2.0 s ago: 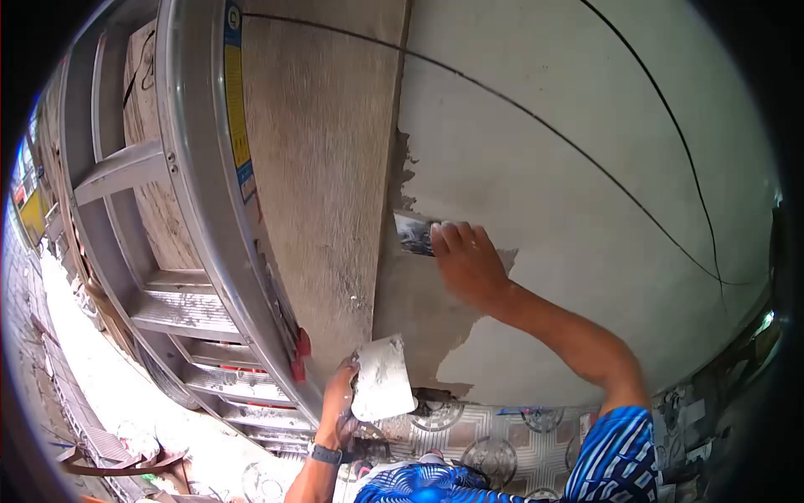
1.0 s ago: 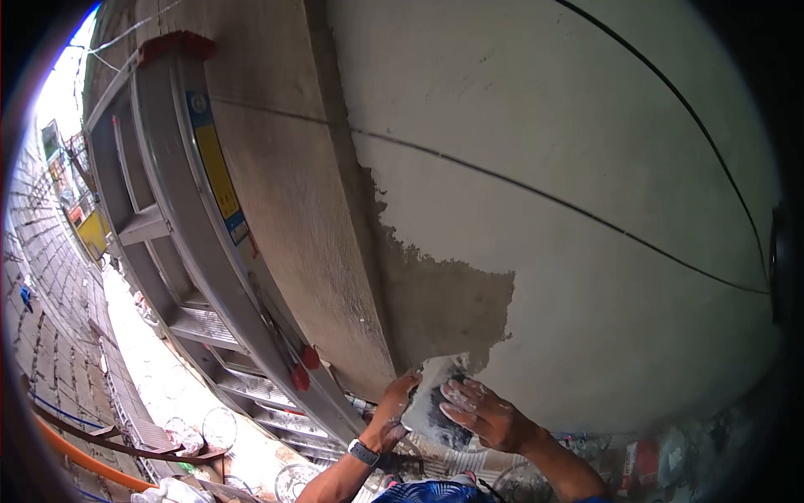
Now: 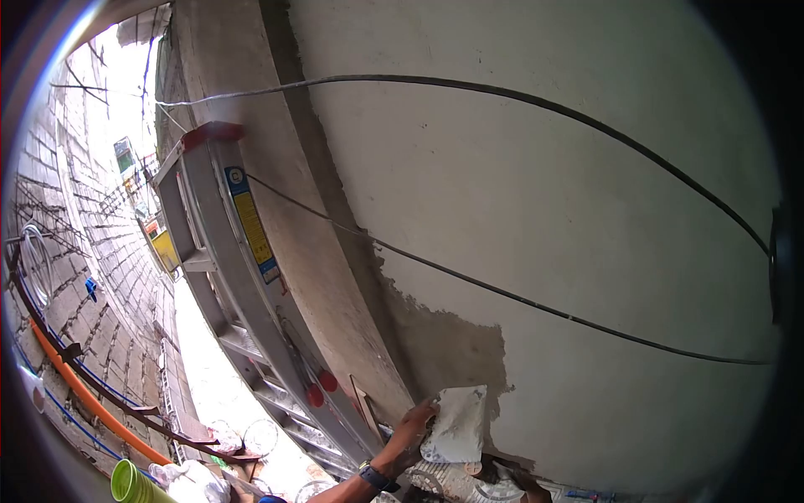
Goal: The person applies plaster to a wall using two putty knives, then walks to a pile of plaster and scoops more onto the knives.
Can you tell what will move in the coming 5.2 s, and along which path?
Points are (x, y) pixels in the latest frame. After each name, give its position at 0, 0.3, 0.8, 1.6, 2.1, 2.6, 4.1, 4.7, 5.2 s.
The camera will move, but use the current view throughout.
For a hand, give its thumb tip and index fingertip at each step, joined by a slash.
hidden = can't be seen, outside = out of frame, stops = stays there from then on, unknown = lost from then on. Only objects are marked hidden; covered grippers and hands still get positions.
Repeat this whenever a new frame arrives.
rounded-corner metal putty knife: (456, 425) (439, 423) (373, 409) (325, 395) (316, 372) (315, 393) (328, 421) (326, 425) (334, 424)
square metal putty knife with dark grip: (505, 470) (504, 468) (446, 453) (387, 455) (364, 432) (348, 435) (365, 446) (355, 446) (355, 434)
left hand: (437, 407)/(449, 404) (414, 406)/(426, 402) (350, 393)/(361, 385) (307, 385)/(318, 379) (299, 367)/(308, 359) (306, 405)/(300, 382) (309, 442)/(316, 425) (313, 441)/(315, 427) (316, 434)/(322, 424)
right hand: (522, 491)/(519, 476) (517, 480)/(511, 477) (459, 462)/(451, 459) (388, 461)/(388, 461) (360, 444)/(366, 442) (344, 444)/(352, 435) (370, 454)/(374, 442) (363, 448)/(363, 443) (363, 436)/(367, 429)

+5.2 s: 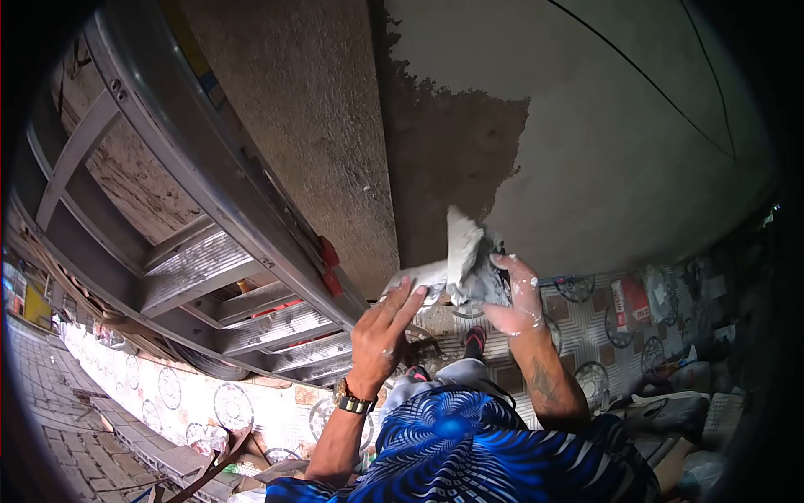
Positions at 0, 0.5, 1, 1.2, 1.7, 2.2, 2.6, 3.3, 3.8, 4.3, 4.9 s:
rounded-corner metal putty knife: (423, 279) (413, 286) (400, 278) (411, 275) (406, 272) (400, 232) (433, 254) (432, 258) (429, 265) (429, 264) (425, 281)
square metal putty knife with dark grip: (475, 264) (473, 240) (480, 235) (502, 228) (462, 282) (482, 295) (469, 281) (465, 267) (467, 270) (468, 268) (486, 239)
left hand: (396, 319)/(418, 288) (386, 282)/(394, 263) (369, 276)/(382, 261) (383, 274)/(398, 269) (376, 272)/(392, 264) (381, 258)/(355, 228) (415, 294)/(406, 271) (424, 318)/(430, 266) (404, 302)/(425, 271) (406, 303)/(428, 270) (413, 313)/(408, 279)
right hand: (496, 255)/(486, 246) (500, 251)/(491, 229) (503, 246)/(498, 225) (500, 266)/(496, 255) (488, 294)/(461, 272) (501, 299)/(495, 287) (499, 283)/(480, 277) (481, 261)/(475, 260) (489, 265)/(476, 255) (492, 262)/(478, 251) (514, 235)/(509, 227)

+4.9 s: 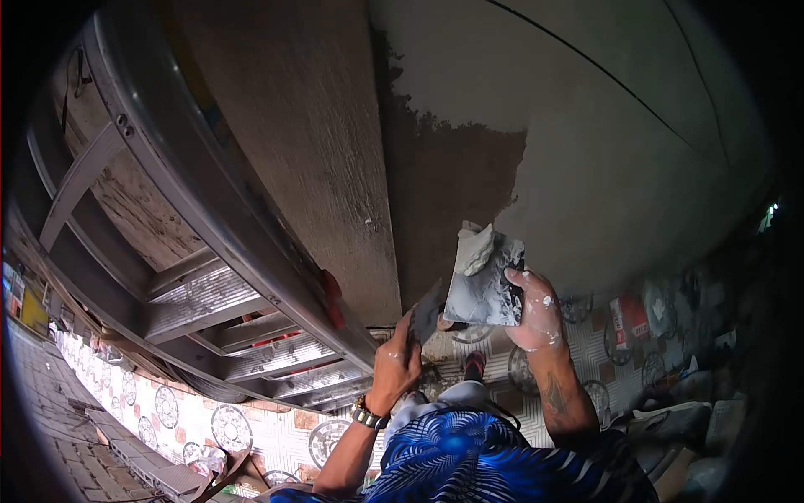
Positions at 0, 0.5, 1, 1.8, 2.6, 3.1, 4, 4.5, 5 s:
rounded-corner metal putty knife: (426, 314) (414, 314) (427, 304) (460, 272) (457, 246) (423, 243) (421, 253) (436, 271) (440, 285)
square metal putty knife with dark grip: (485, 277) (465, 234) (473, 217) (495, 175) (494, 211) (517, 202) (498, 214) (462, 110) (416, 49)
left hand: (415, 346)/(409, 313) (399, 324)/(398, 305) (410, 312)/(408, 294) (443, 281)/(441, 268) (432, 246)/(439, 237) (398, 246)/(400, 232) (401, 254)/(401, 237) (418, 273)/(422, 253) (421, 290)/(424, 277)
right hand: (512, 272)/(507, 264) (496, 230)/(483, 223) (500, 211)/(483, 197) (523, 172)/(501, 164) (512, 237)/(499, 204) (542, 216)/(525, 197) (529, 195)/(508, 192) (511, 100)/(481, 90) (442, 72)/(418, 67)

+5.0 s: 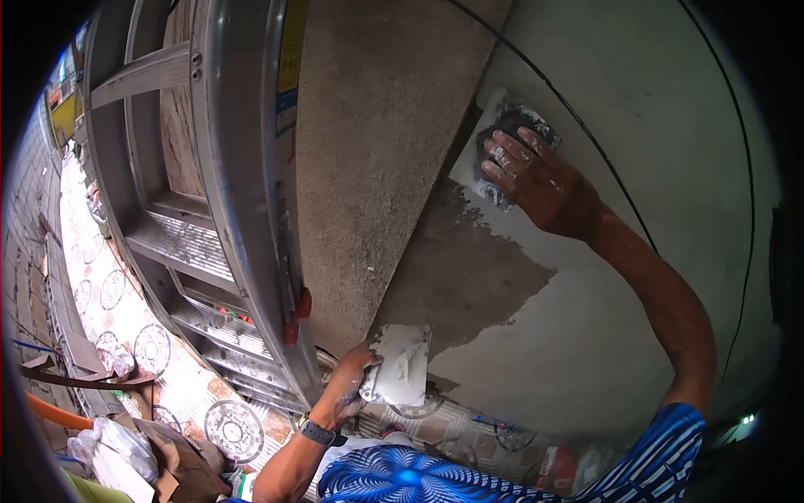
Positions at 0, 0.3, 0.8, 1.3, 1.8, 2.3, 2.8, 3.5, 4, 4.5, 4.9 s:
rounded-corner metal putty knife: (397, 365) (397, 365) (398, 361) (409, 354) (409, 354) (422, 353) (432, 354) (431, 356) (417, 366) (407, 331) (423, 325)
square metal putty knife with dark grip: (502, 148) (497, 140) (496, 135) (499, 132) (504, 138) (528, 156) (557, 184) (609, 278) (536, 144) (493, 256) (481, 315)
left hand: (377, 359)/(388, 349) (376, 363)/(389, 346) (379, 354)/(389, 339) (390, 349)/(403, 331) (391, 349)/(402, 331) (405, 348)/(416, 331) (416, 348)/(427, 333) (415, 350)/(427, 336) (399, 363)/(410, 344) (384, 321)/(398, 304) (410, 310)/(422, 295)
right hand: (512, 183)/(494, 167) (506, 175)/(486, 157) (506, 173)/(483, 150) (507, 172)/(481, 146) (514, 178)/(490, 150) (534, 195)/(514, 168) (563, 219)/(544, 192) (609, 306)/(604, 285) (539, 174)/(522, 152) (531, 276)/(505, 254) (522, 320)/(488, 305)

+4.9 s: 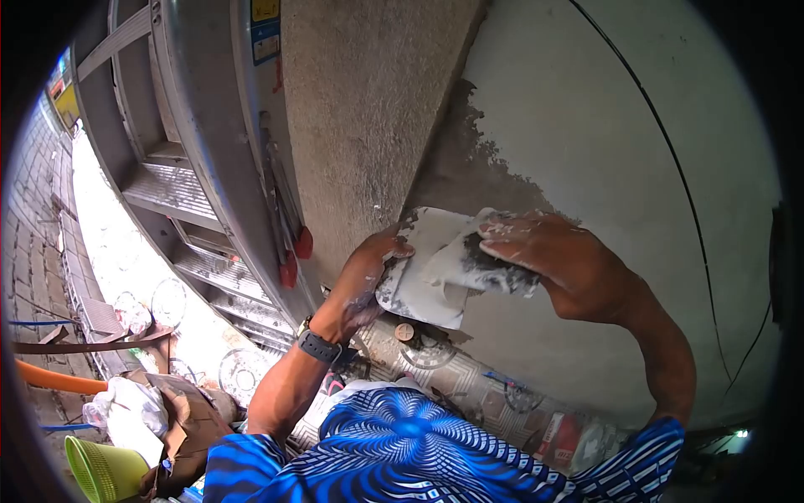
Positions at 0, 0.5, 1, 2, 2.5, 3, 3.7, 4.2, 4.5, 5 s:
rounded-corner metal putty knife: (421, 267) (413, 261) (404, 245) (395, 292) (406, 290) (409, 285) (409, 284) (419, 289) (428, 296) (423, 285)
square metal putty knife with dark grip: (484, 258) (467, 277) (510, 290) (487, 128) (481, 111) (482, 106) (493, 110) (523, 136) (563, 169) (621, 246)
left hand: (406, 248)/(423, 233) (403, 249)/(417, 235) (366, 247)/(372, 224) (374, 286)/(385, 265) (384, 283)/(393, 261) (389, 279)/(401, 262) (391, 277)/(403, 259) (401, 283)/(413, 263) (410, 289)/(423, 268) (400, 279)/(412, 260)
right hand: (534, 269)/(492, 245) (521, 289)/(477, 281) (562, 279)/(530, 275) (501, 156)/(474, 144) (496, 141)/(473, 127) (498, 141)/(469, 123) (514, 147)/(480, 125) (541, 170)/(512, 147) (572, 201)/(547, 177) (616, 273)/(609, 249)

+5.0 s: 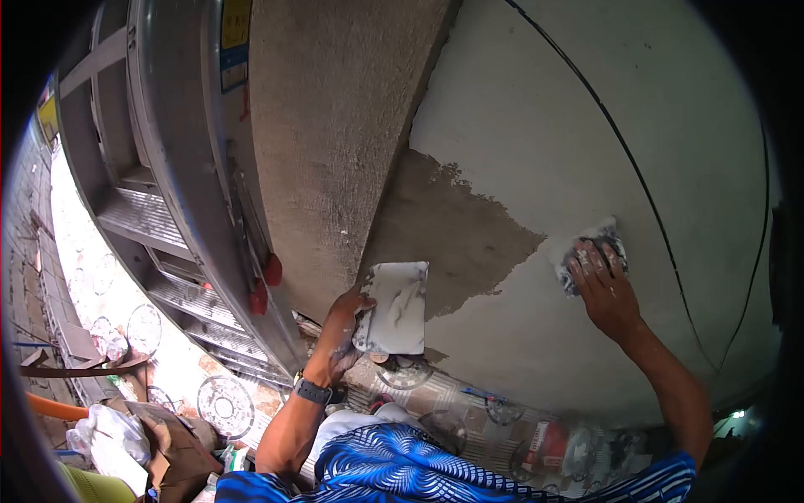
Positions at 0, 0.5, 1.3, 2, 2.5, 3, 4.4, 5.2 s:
rounded-corner metal putty knife: (393, 308) (399, 286) (396, 285) (383, 322) (394, 325) (388, 311) (429, 352) (430, 341)
square metal putty knife with dark grip: (590, 257) (521, 289) (478, 295) (420, 331) (428, 339) (455, 317) (431, 165) (429, 155)
left hand: (369, 304)/(381, 284) (373, 277)/(381, 249) (379, 275)/(378, 251) (378, 285)/(387, 288) (386, 302)/(397, 301) (369, 291)/(381, 290) (411, 346)/(421, 328) (413, 335)/(422, 320)
right hand: (587, 283)/(578, 260) (541, 317)/(531, 307) (490, 326)/(488, 303) (460, 331)/(427, 323) (464, 336)/(432, 334) (478, 315)/(472, 311) (450, 187)/(423, 182) (453, 181)/(424, 168)

